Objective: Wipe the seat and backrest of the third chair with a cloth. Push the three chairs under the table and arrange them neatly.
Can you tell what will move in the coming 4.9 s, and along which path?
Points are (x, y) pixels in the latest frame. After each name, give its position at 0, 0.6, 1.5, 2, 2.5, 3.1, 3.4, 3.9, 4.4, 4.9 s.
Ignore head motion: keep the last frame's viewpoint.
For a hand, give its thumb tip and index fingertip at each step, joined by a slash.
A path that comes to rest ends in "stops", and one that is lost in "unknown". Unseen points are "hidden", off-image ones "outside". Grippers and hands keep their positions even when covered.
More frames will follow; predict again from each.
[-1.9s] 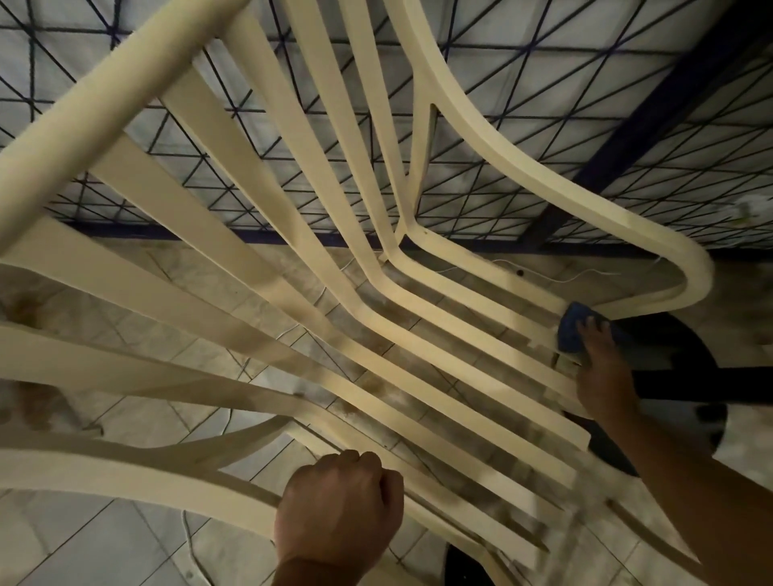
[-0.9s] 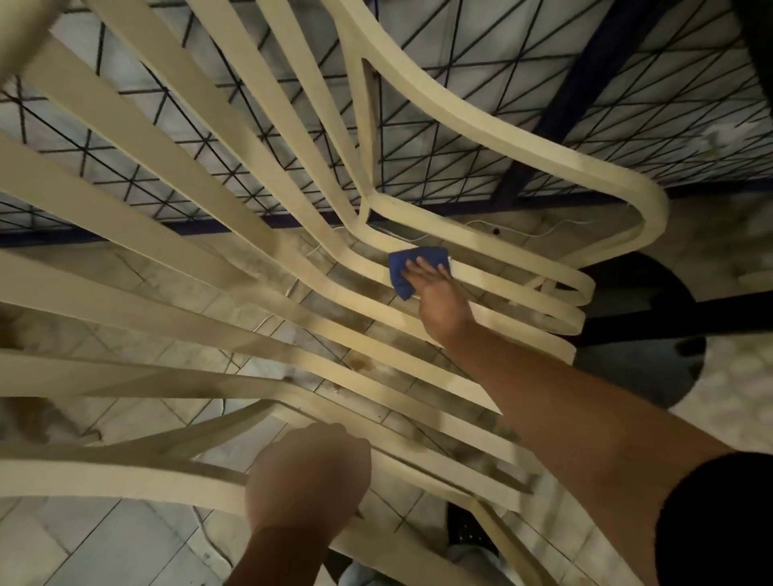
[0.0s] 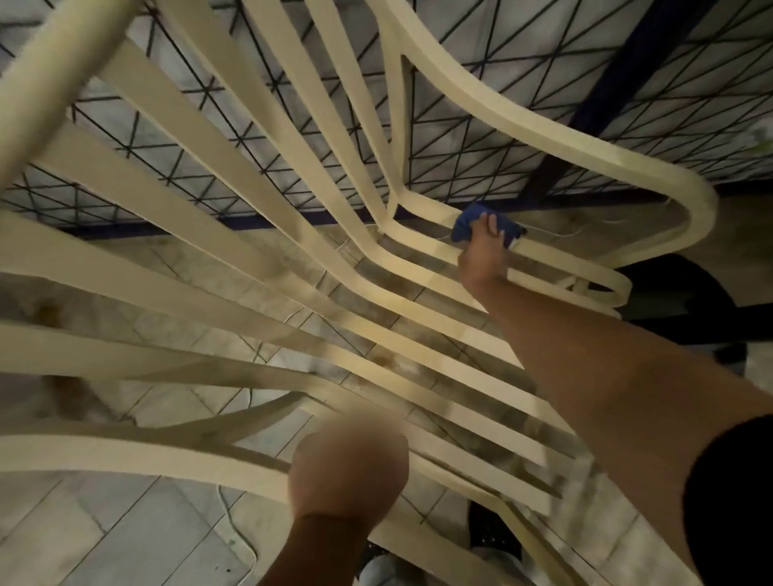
blue cloth: (486, 225) (414, 265) (554, 535) hidden hidden hidden hidden hidden outside outside
cream slatted armchair: (344, 302) (339, 301) (362, 282) stops
left hand: (387, 435)/(371, 471) (387, 440)/(370, 475) (396, 464)/(375, 507) unknown
right hand: (471, 243)/(480, 209) (422, 288)/(415, 260) (578, 555)/(562, 536) unknown

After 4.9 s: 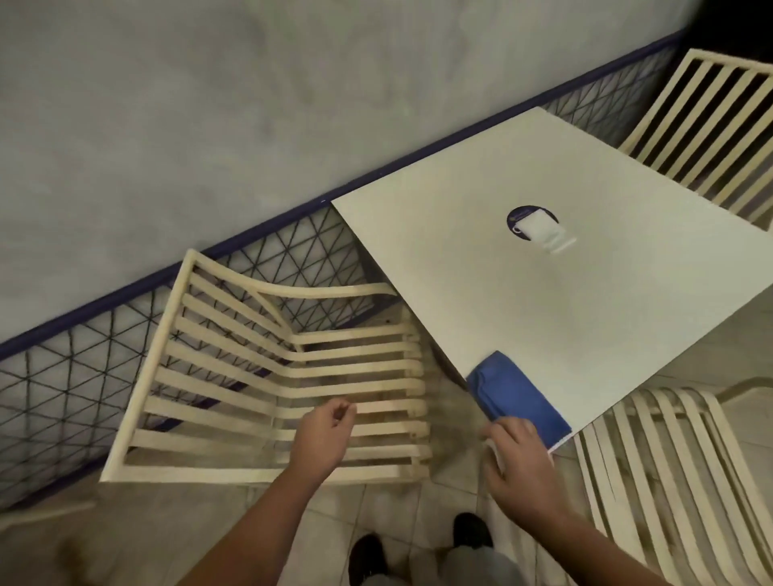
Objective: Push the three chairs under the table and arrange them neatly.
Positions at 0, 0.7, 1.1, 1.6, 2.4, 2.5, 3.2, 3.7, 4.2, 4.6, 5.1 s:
cream slatted armchair: (280, 387) (283, 402) (285, 402) (311, 399) (328, 391) (328, 389) (326, 394) (346, 400) stops
cream slatted armchair: (676, 483) (676, 483) (676, 483) (676, 483) (676, 483) (676, 483) (676, 483) (676, 483) (676, 483) (707, 550) (712, 579)
left hand: (353, 407)/(358, 415) (139, 456)/(112, 445) (140, 455)/(127, 461) (219, 485)/(210, 486) (260, 441)/(252, 434) (262, 436)/(254, 431) (268, 451)/(257, 444) outside outside outside outside
right hand: (489, 462)/(481, 447) (358, 475)/(366, 477) (375, 465)/(379, 463) (417, 419)/(419, 415) (391, 438)/(408, 417) (395, 429)/(411, 417) (428, 509)/(427, 505) outside outside outside outside

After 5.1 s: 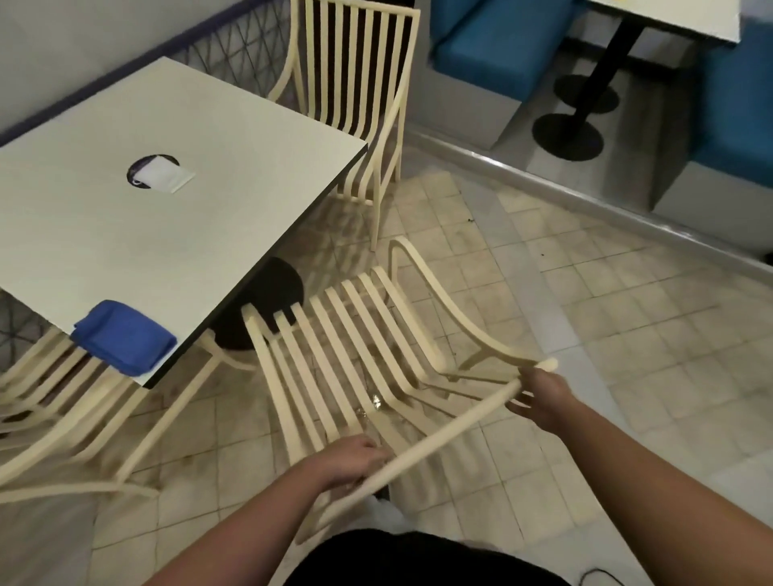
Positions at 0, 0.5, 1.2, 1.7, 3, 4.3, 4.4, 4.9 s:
cream slatted armchair: (386, 393) (397, 357) (389, 313) (365, 321) (346, 310) stops
cream slatted armchair: (350, 109) (350, 109) (350, 109) (350, 109) (350, 109) (354, 76) (353, 76) (340, 72)
left hand: (391, 453)/(385, 461) (430, 417)/(421, 437) (440, 369)/(426, 372) (388, 385)/(382, 376) (492, 100)/(487, 109) (373, 120)/(386, 126) (367, 123)/(380, 132) (333, 127)/(338, 131)
right hand: (517, 376)/(519, 378) (525, 319)/(521, 322) (496, 226)/(494, 231) (462, 232)/(469, 235) (538, 29)/(530, 29) (404, 13)/(393, 11) (402, 13)/(390, 12) (394, 31)/(379, 31)

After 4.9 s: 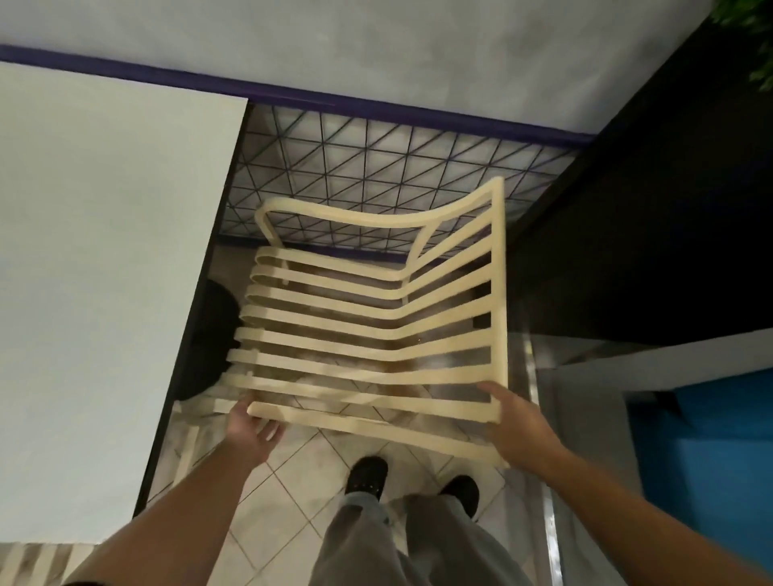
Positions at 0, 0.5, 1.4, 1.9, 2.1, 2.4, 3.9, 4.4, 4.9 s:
cream slatted armchair: (396, 332) (393, 335) (377, 307) (366, 297) (366, 297) (364, 298) (319, 337) stops
left hand: (258, 393)/(271, 397) (371, 432)/(373, 438) (367, 397)/(368, 393) (349, 379)/(352, 375) (338, 379)/(344, 376) (318, 383)/(322, 380) outside outside outside
right hand: (485, 424)/(477, 383) (468, 431)/(494, 376) (447, 377)/(457, 329) (423, 356)/(433, 314) (420, 352)/(431, 313) (423, 385)/(426, 368) outside outside outside

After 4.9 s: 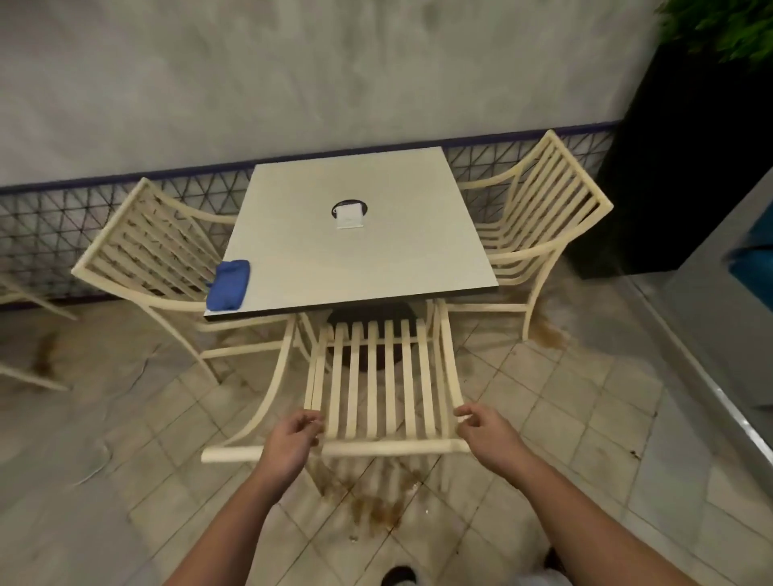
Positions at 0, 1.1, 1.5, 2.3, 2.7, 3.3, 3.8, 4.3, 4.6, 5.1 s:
cream slatted armchair: (368, 405) (367, 415) (367, 402) (358, 380) (357, 379) (358, 377) (352, 373) (332, 375) stops
left hand: (318, 423)/(324, 419) (277, 461)/(263, 466) (273, 441)/(266, 445) (271, 409)/(261, 412) (270, 403)/(259, 406) (267, 396)/(254, 400) (262, 405)/(258, 393) (81, 368)/(89, 372) (18, 341)/(24, 342) (50, 269)/(52, 267)
right hand: (461, 424)/(454, 415) (430, 457)/(434, 437) (430, 435)/(432, 421) (413, 401)/(419, 392) (411, 397)/(417, 388) (409, 391)/(412, 384) (370, 393)/(379, 381) (202, 375)/(215, 370) (149, 346)/(164, 340) (137, 281)/(147, 281)

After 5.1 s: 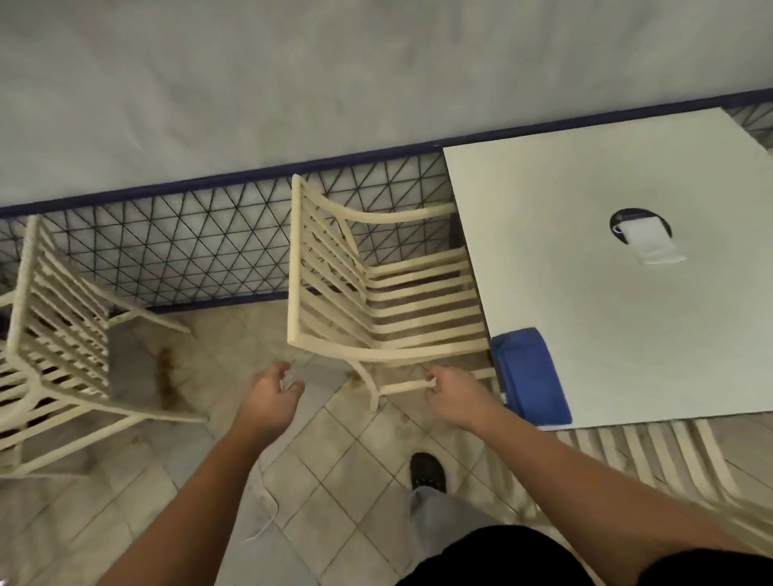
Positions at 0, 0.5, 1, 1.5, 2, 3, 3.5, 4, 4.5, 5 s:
cream slatted armchair: (365, 296) (362, 291) (359, 285) (355, 285) (350, 274) (357, 267) (353, 265) (352, 268) (354, 271) (361, 264)
left hand: (300, 381)/(289, 368) (298, 303)/(295, 309) (303, 270)/(303, 270) (300, 264)/(301, 264) (294, 250)/(296, 250) (311, 247)/(309, 230) (311, 255)/(311, 243) (309, 265)/(306, 249) (305, 264)/(302, 248) (306, 251)/(305, 232)
right hand: (427, 393)/(424, 383) (373, 332)/(381, 331) (277, 326)/(303, 304) (282, 326)/(299, 299) (278, 306)/(295, 278) (290, 294)/(304, 274) (291, 303)/(306, 279) (291, 310)/(306, 282) (290, 313)/(302, 290) (289, 291)/(306, 268)

